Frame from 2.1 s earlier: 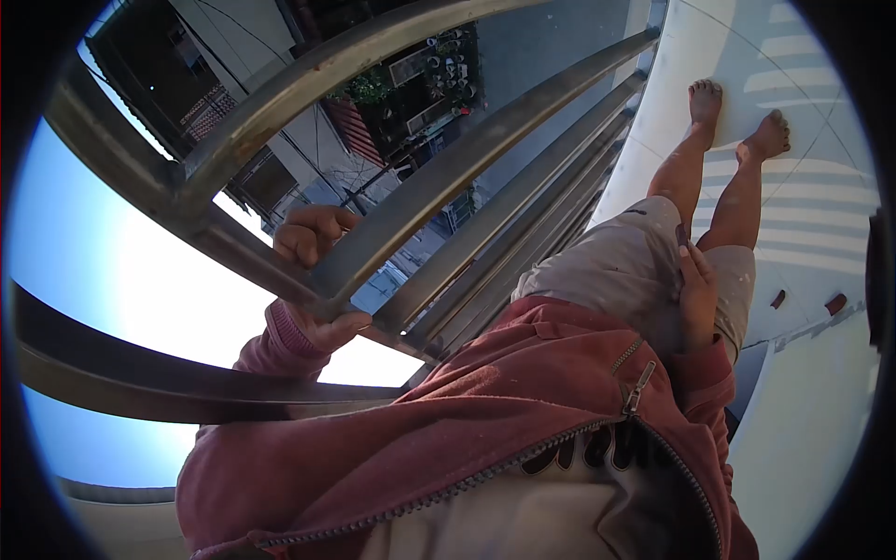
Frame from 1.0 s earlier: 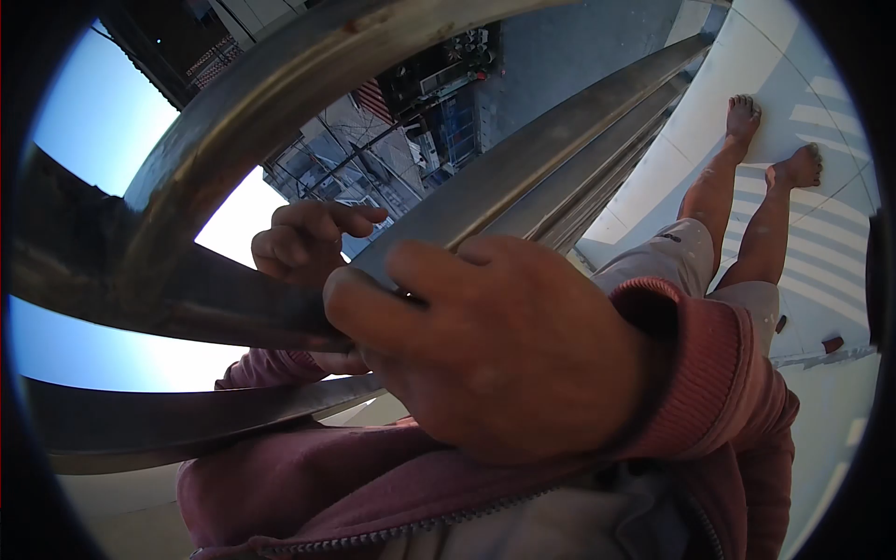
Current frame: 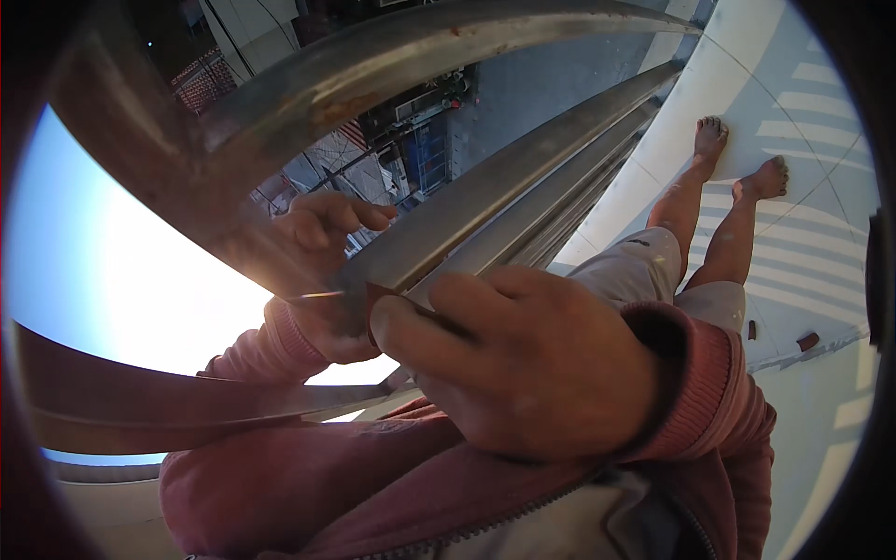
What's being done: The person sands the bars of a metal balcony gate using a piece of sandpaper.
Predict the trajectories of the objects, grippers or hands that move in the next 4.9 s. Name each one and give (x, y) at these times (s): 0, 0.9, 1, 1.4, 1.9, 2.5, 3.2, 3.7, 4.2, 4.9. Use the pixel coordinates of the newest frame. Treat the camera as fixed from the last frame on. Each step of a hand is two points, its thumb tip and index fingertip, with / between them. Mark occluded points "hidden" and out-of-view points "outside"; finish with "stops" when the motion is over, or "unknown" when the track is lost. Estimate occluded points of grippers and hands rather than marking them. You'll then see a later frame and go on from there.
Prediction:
reddish-brown sandpaper piece: (399, 302) (357, 278) (360, 273) (340, 278) (573, 228) (429, 301) (402, 339) (388, 355) (368, 350) (362, 356)
left hand: (387, 341)/(315, 235) (409, 328)/(370, 208) (405, 332)/(325, 212) (393, 332)/(350, 193) (403, 337)/(348, 219) (313, 295)/(320, 222) (391, 326)/(313, 279) (396, 327)/(324, 274) (406, 332)/(353, 292) (416, 321)/(378, 263)
right hand: (438, 377)/(420, 335) (403, 333)/(403, 298) (406, 322)/(410, 286) (389, 332)/(391, 298) (597, 301)/(556, 256) (434, 330)/(417, 293) (387, 348)/(365, 309) (386, 374)/(386, 337) (373, 362)/(375, 344) (387, 364)/(365, 360)

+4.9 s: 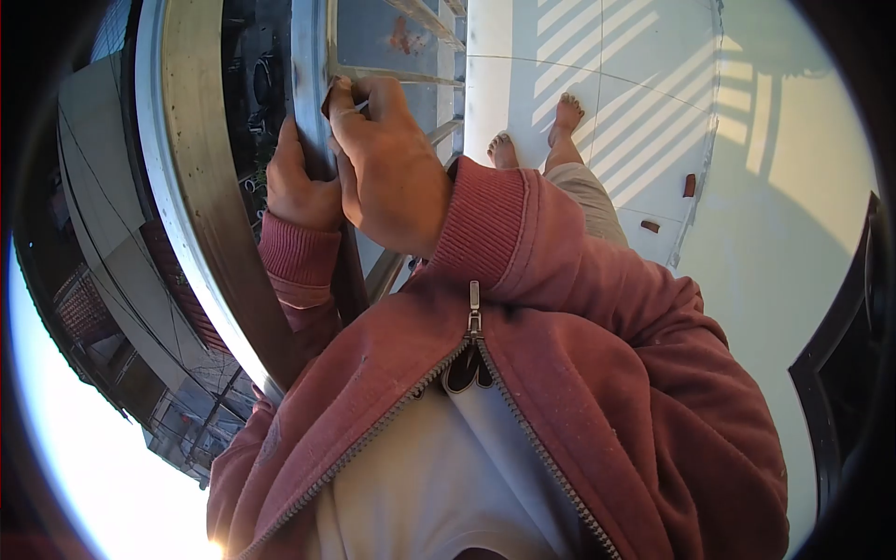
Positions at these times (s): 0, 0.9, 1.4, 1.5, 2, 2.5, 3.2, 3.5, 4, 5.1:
reddish-brown sandpaper piece: (333, 99) (337, 81) (367, 51) (445, 26) (410, 121) (349, 126) (298, 112) (337, 84) (333, 79) (359, 104)
left hand: (360, 143)/(320, 107) (345, 145)/(304, 106) (353, 157)/(307, 118) (348, 143)/(322, 104) (295, 102)/(320, 90) (322, 104)/(285, 80) (306, 115)/(292, 87) (298, 107)/(302, 88) (306, 103)/(309, 91) (315, 94)/(273, 96)
right hand: (350, 147)/(338, 94) (352, 132)/(350, 63) (374, 88)/(372, 48) (439, 54)/(443, 22) (411, 138)/(405, 127) (343, 103)/(316, 101) (331, 166)/(304, 107) (361, 115)/(337, 62) (340, 132)/(327, 69) (354, 99)/(323, 89)

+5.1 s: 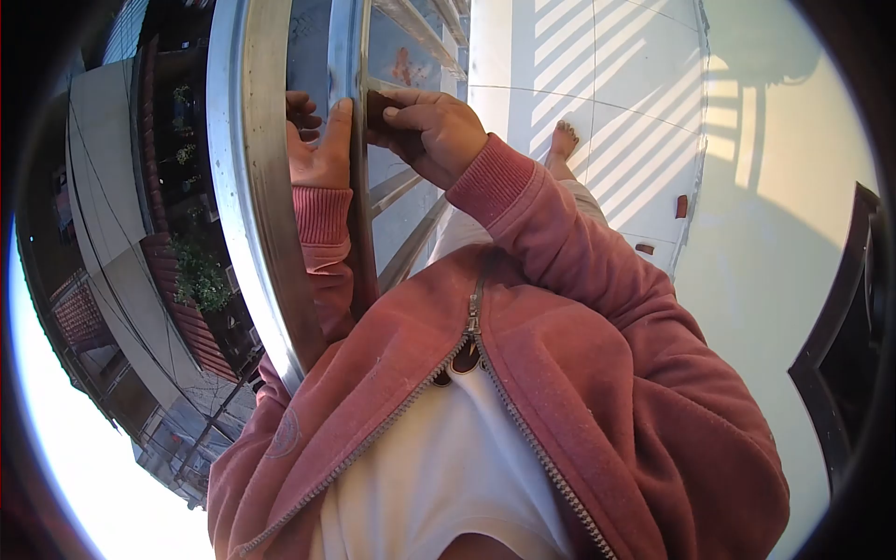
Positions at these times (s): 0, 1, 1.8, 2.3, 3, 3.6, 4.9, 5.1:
reddish-brown sandpaper piece: (384, 112) (398, 120) (387, 90) (619, 172) (614, 107) outside outside outside
left hand: (347, 100)/(308, 99) (337, 103)/(306, 98) (341, 96)/(345, 113) (359, 99)/(336, 66) (374, 70)/(338, 70) (362, 117)/(323, 66) (388, 105)/(338, 63) (387, 111)/(339, 76)
right hand: (380, 106)/(352, 97) (410, 119)/(374, 99) (412, 135)/(397, 87) (630, 200)/(614, 165) (631, 130)/(609, 95) outside outside outside

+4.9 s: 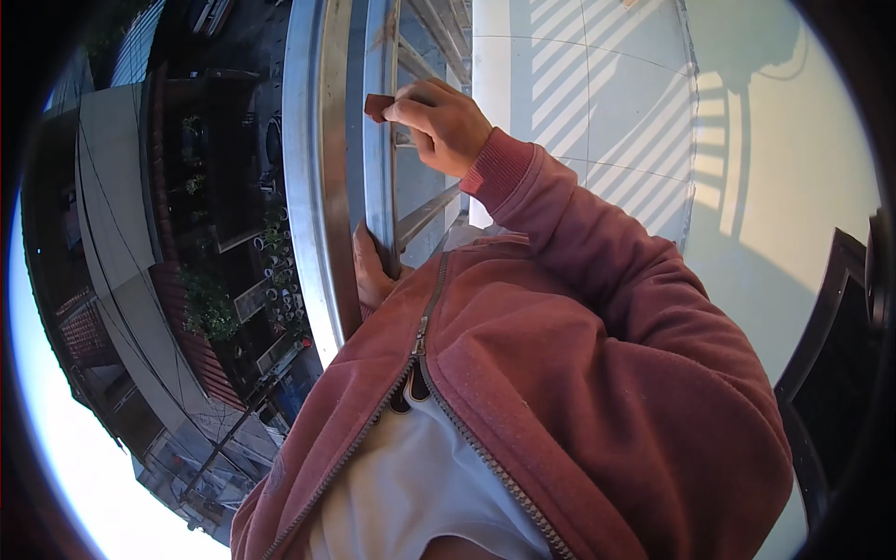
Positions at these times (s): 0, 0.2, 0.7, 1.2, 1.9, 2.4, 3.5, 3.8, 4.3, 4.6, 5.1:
reddish-brown sandpaper piece: (379, 106) (366, 157) (384, 121) (408, 167) (407, 167) (407, 137) (407, 159) (405, 139) (411, 153) (404, 124) (529, 160)
left hand: (413, 252)/(372, 219) (411, 252)/(371, 221) (416, 255)/(371, 217) (395, 255)/(370, 214) (398, 258)/(369, 217) (401, 258)/(371, 217) (396, 256)/(370, 209) (400, 254)/(373, 210) (401, 256)/(377, 213) (403, 255)/(377, 216) (397, 185)/(366, 170)
right hand: (410, 130)/(389, 127) (404, 155)/(387, 161) (412, 137)/(399, 141) (395, 145)/(397, 133) (394, 147)/(396, 141) (392, 135)/(394, 126) (390, 141)/(388, 130) (393, 143)/(392, 132) (393, 131)/(393, 116) (393, 132)/(397, 98) (527, 146)/(538, 123)

